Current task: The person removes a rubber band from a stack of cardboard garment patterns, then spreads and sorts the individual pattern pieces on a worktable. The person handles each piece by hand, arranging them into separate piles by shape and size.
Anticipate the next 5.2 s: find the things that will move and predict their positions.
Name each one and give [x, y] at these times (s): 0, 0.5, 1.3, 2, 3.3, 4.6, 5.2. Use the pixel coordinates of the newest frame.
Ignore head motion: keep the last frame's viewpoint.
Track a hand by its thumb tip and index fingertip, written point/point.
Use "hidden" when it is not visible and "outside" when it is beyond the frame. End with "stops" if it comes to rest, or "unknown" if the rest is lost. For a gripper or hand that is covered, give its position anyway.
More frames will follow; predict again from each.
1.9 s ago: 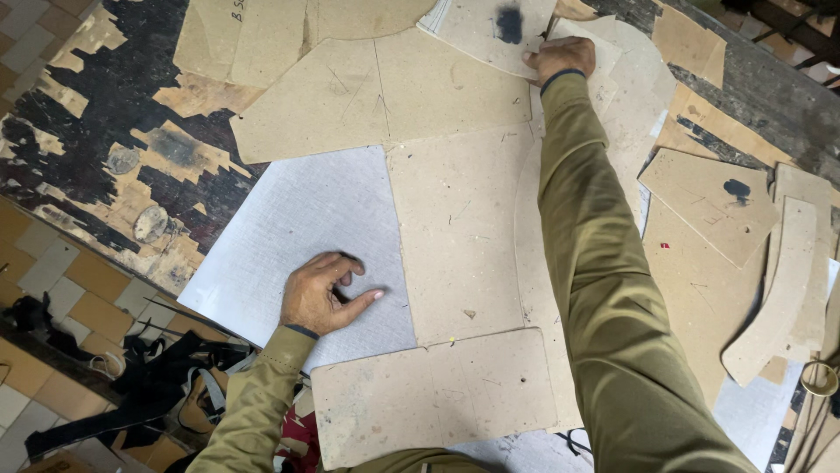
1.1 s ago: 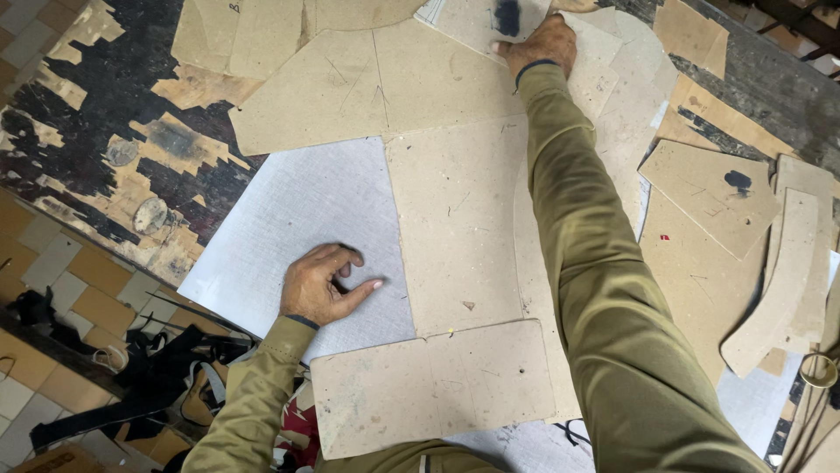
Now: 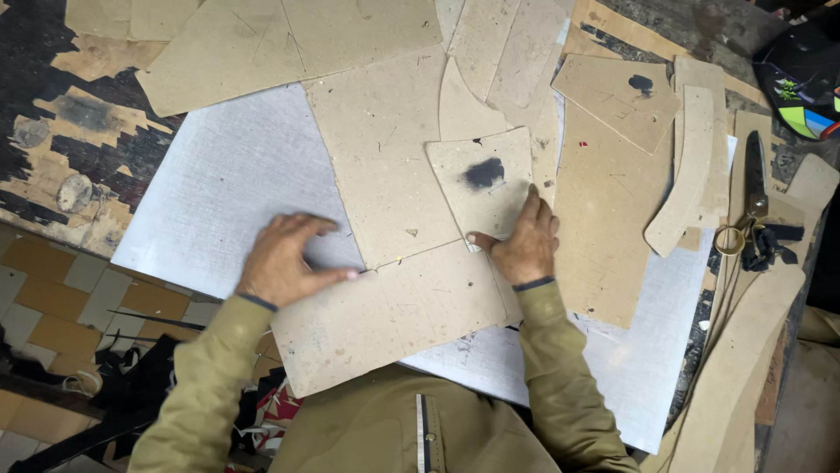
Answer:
tapered cardboard pattern with black blot and white edge: [484, 181] [575, 148] [395, 161] [468, 232] [480, 213] [464, 188] outside
rounded rectangular cardboard pattern: [390, 317] [381, 315] [385, 207] [418, 254] [447, 242] [427, 219] [306, 21]
large wide cardboard panel: [381, 158] [381, 158] [346, 171] [347, 121] [433, 178] [409, 160] outside
long cardboard pattern with pointed curved tip: [472, 125] [575, 76] [378, 95] [461, 111] [489, 135] [478, 98] [329, 59]
large tan sleeve-shaped cardboard pattern: [289, 46] [289, 46] [310, 36] [190, 82] outside outside outside
large curved cardboard pattern marked B.SL: [125, 17] [125, 17] [125, 17] [125, 17] outside [44, 74] [44, 74]
left hand: [355, 281]/[333, 230] [374, 331]/[355, 281] [207, 34]/[236, 55] [75, 55]/[89, 43] outside [190, 31]/[210, 34] [223, 124]/[227, 118]
right hand: [468, 237]/[538, 185] [581, 189]/[596, 170] [419, 180]/[450, 162] [495, 241]/[537, 182] [480, 233]/[492, 209] [464, 202]/[474, 175] [324, 24]/outside

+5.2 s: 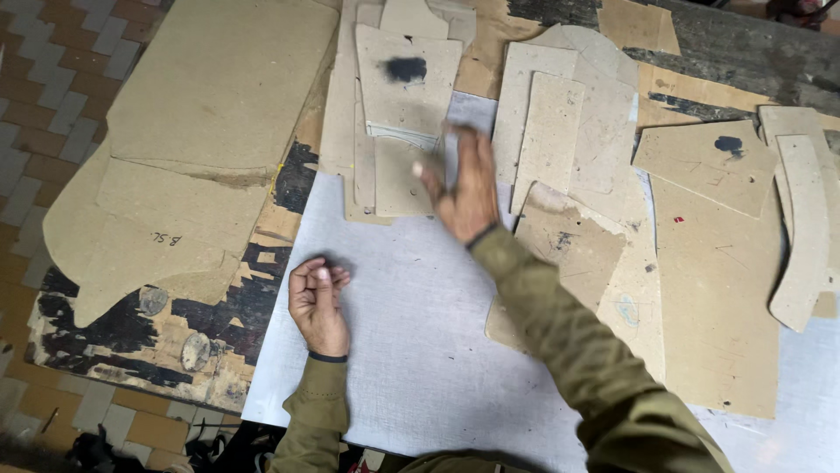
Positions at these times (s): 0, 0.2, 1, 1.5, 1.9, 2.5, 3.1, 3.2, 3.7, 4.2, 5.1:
brown tapered cardboard pattern with stained edge: [558, 263] [558, 263] [573, 290] [452, 353] [445, 350] [401, 370] [405, 365] [410, 361] [402, 374] [399, 368] [387, 371]
long cardboard pattern with oval stain around hole: [597, 145] [597, 145] [597, 145] [599, 157] [601, 186] [560, 313] [516, 314] [515, 316] [518, 325] [520, 321] [555, 318]
small cardboard pattern with reddish-brown spot: hidden hidden [626, 153] [629, 134] [634, 150] [655, 313] [618, 319] [618, 317] [607, 313] [611, 313] outside
rounded cardboard pattern with tape patch: [601, 59] [601, 59] hidden hidden [703, 134] [789, 341] [753, 353] [761, 353] [813, 373] stops
narrow rectangular cardboard strip: [549, 138] [549, 138] [549, 138] [549, 138] [555, 164] [573, 211] stops
pale rectangular cardboard strip: [521, 105] [521, 105] [521, 105] [521, 105] [532, 130] [533, 190] stops
pale speckled cardboard pattern with notched tip: [635, 296] [635, 296] [635, 296] [641, 234] [634, 221] [625, 205] stops
left hand: [323, 269]/[325, 261] [376, 272]/[368, 260] [522, 292]/[505, 268] [407, 361]/[393, 336] [406, 366]/[392, 336] [364, 351]/[375, 328] [377, 345]/[383, 319] [381, 344]/[384, 316] [508, 421]/[503, 299] [517, 416]/[499, 300] [513, 413]/[494, 301]
right hand: [415, 167]/[454, 125] [500, 329]/[529, 291] [562, 363]/[593, 327] [581, 198]/[661, 181] [634, 214]/[639, 201] [574, 394]/[574, 390] [527, 390]/[518, 393] [529, 391]/[520, 398] [672, 331]/[717, 309] [623, 329]/[698, 280] outside

